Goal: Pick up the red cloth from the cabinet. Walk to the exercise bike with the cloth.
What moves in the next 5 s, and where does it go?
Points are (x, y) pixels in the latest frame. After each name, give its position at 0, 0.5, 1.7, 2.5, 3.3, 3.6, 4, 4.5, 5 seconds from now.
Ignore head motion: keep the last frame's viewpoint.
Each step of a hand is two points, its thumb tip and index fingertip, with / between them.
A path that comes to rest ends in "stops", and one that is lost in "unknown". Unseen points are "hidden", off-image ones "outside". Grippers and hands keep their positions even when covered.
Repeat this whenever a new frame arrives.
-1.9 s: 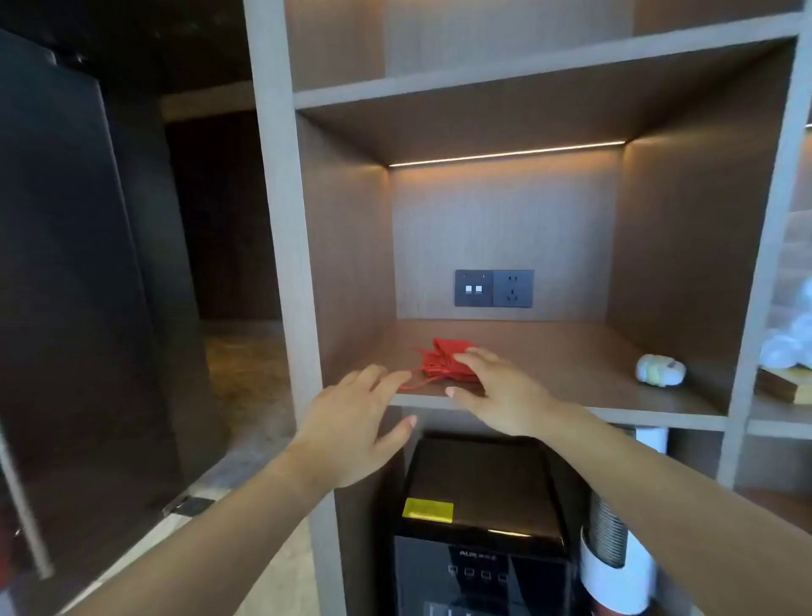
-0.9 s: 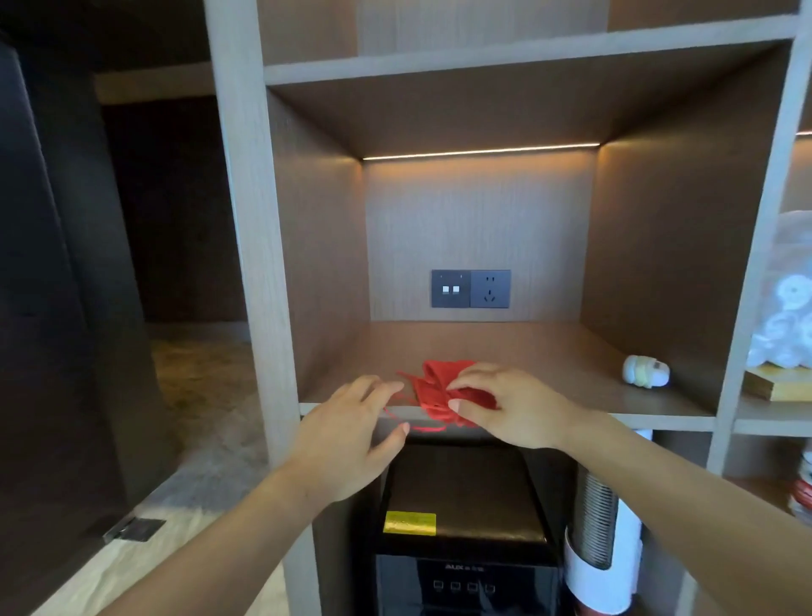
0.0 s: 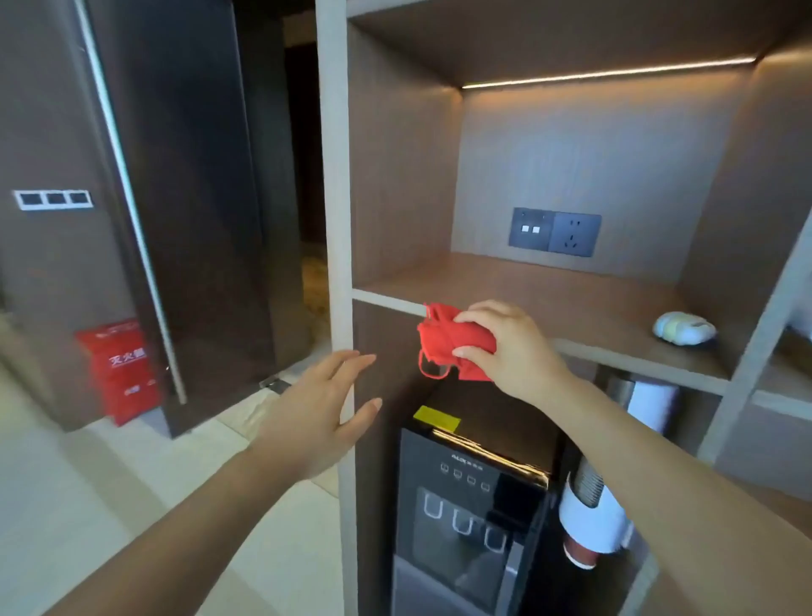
red cloth pouch with drawstring: (455, 342) outside hidden hidden hidden hidden hidden hidden hidden
left hand: (382, 395)/(377, 348) outside unknown
right hand: (454, 348)/(453, 317) outside unknown

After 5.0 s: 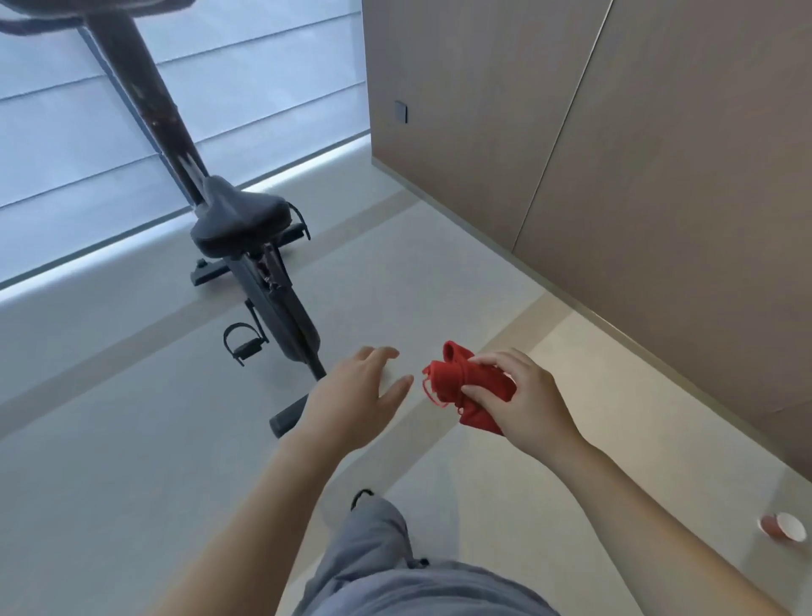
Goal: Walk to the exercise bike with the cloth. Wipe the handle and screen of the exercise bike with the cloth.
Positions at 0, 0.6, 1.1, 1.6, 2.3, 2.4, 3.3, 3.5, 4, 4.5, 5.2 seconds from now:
red cloth pouch with drawstring: (468, 385) (408, 133) (325, 22) outside outside outside outside outside outside outside outside
left hand: (412, 371)/(400, 345) (383, 118)/(378, 117) (301, 3)/outside outside outside outside outside outside outside outside outside
right hand: (463, 390)/(466, 368) (405, 137)/(405, 124) (323, 28)/(320, 13) outside outside outside outside outside outside outside outside

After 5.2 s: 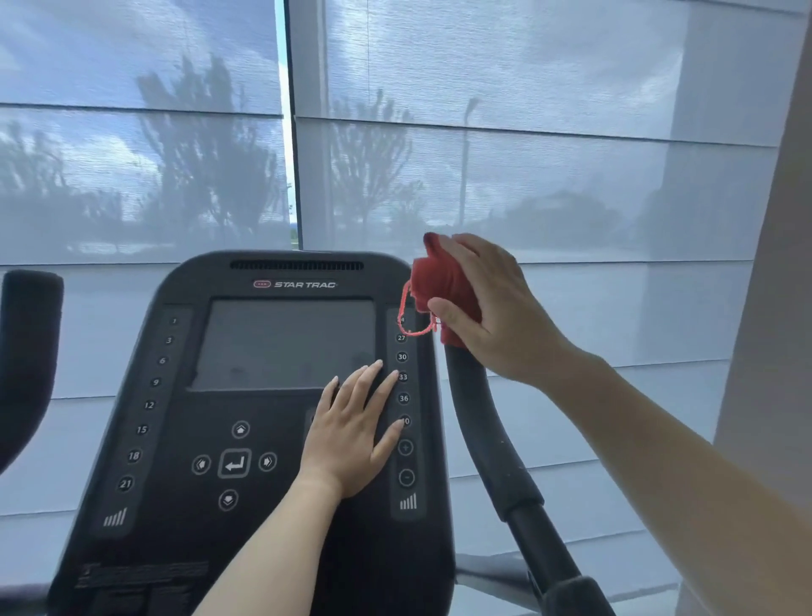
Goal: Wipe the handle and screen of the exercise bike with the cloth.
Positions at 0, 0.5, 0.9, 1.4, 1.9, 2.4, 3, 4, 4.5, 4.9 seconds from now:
red cloth pouch with drawstring: (443, 288) (444, 275) (440, 292) (506, 294) (436, 282) (483, 270) (470, 310) (423, 315) (434, 306) (480, 326)
right hand: (435, 297)/(439, 238) (438, 276)/(439, 231) (427, 300)/(430, 260) (503, 297)/(501, 250) (434, 286)/(430, 243) (481, 267)/(474, 227) (462, 314)/(479, 249) (406, 320)/(406, 307) (425, 327)/(421, 303) (479, 328)/(471, 290)

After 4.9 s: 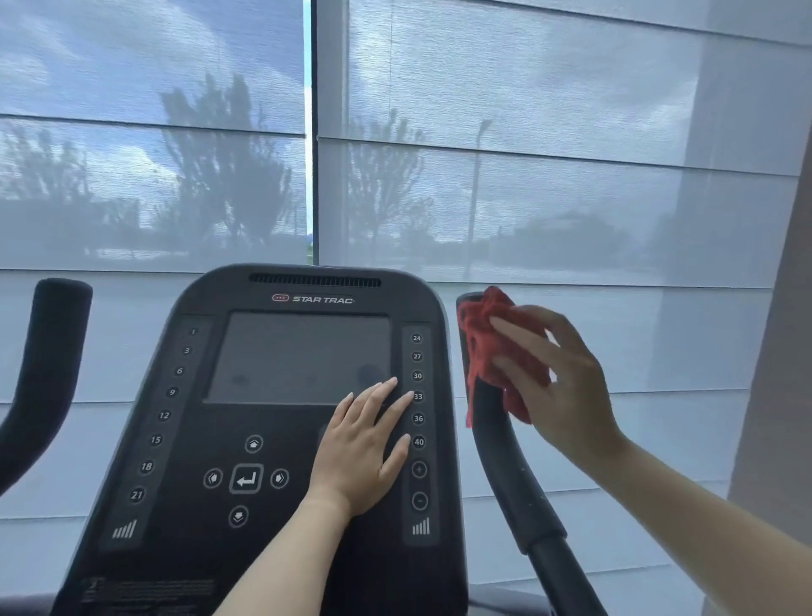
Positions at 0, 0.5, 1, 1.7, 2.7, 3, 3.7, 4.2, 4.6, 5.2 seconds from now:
red cloth pouch with drawstring: (502, 349) (493, 348) (506, 366) (524, 429) (511, 435) (531, 465) (528, 427) (533, 368) (485, 368) (540, 486)
right hand: (501, 352)/(495, 313) (487, 353)/(497, 296) (490, 365)/(495, 307) (527, 422)/(511, 359) (507, 453)/(495, 389) (517, 464)/(503, 418) (519, 440)/(499, 415) (526, 366)/(512, 337) (481, 385)/(486, 320) (536, 482)/(498, 456)

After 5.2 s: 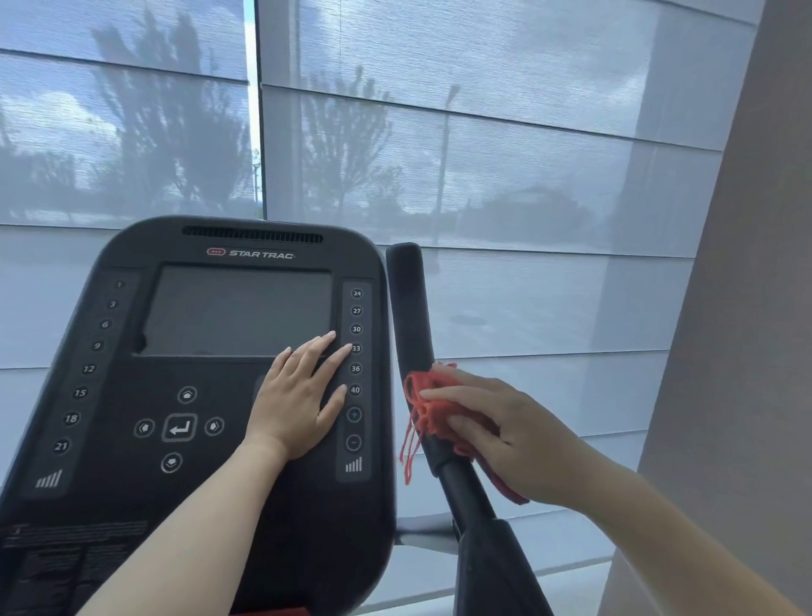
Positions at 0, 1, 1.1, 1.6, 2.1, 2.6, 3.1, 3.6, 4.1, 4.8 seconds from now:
red cloth pouch with drawstring: (450, 417) (448, 438) (449, 439) (468, 326) (423, 340) (425, 346) (430, 392) (454, 416) (454, 378) (436, 318)
right hand: (448, 414)/(416, 392) (437, 457)/(413, 401) (437, 461)/(417, 404) (457, 322)/(462, 301) (410, 340)/(424, 281) (416, 335)/(409, 308) (425, 378)/(419, 347) (440, 397)/(429, 369) (443, 371)/(434, 346) (427, 313)/(438, 260)

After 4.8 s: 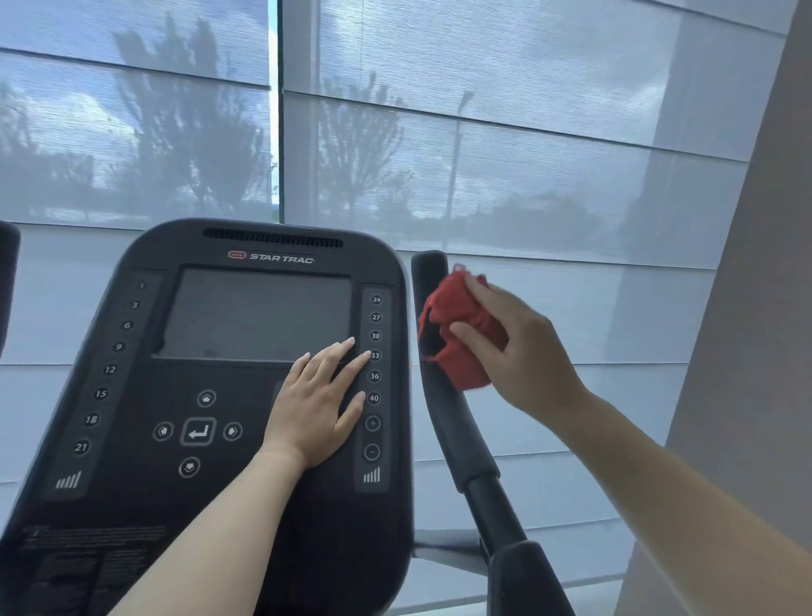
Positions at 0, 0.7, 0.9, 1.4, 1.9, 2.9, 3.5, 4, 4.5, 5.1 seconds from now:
red cloth pouch with drawstring: (462, 328) (472, 431) (494, 462) (482, 472) (498, 480) (424, 340) (431, 385) (440, 420) (464, 480) (493, 470)
left hand: (360, 393)/(363, 356) (362, 415)/(360, 365) (365, 412)/(367, 367) (420, 407)/(424, 361) (513, 479)/(518, 428) (430, 328)/(406, 284) (434, 369)/(409, 327) (441, 408)/(414, 358) (465, 466)/(447, 397) (504, 481)/(529, 428)
right hand: (453, 323)/(465, 269) (468, 419)/(455, 384) (478, 443)/(462, 414) (499, 480)/(495, 381) (530, 404)/(522, 368) (454, 270)/(429, 241) (429, 265)/(417, 244) (429, 267)/(420, 244) (448, 277)/(440, 251) (500, 290)/(495, 263)

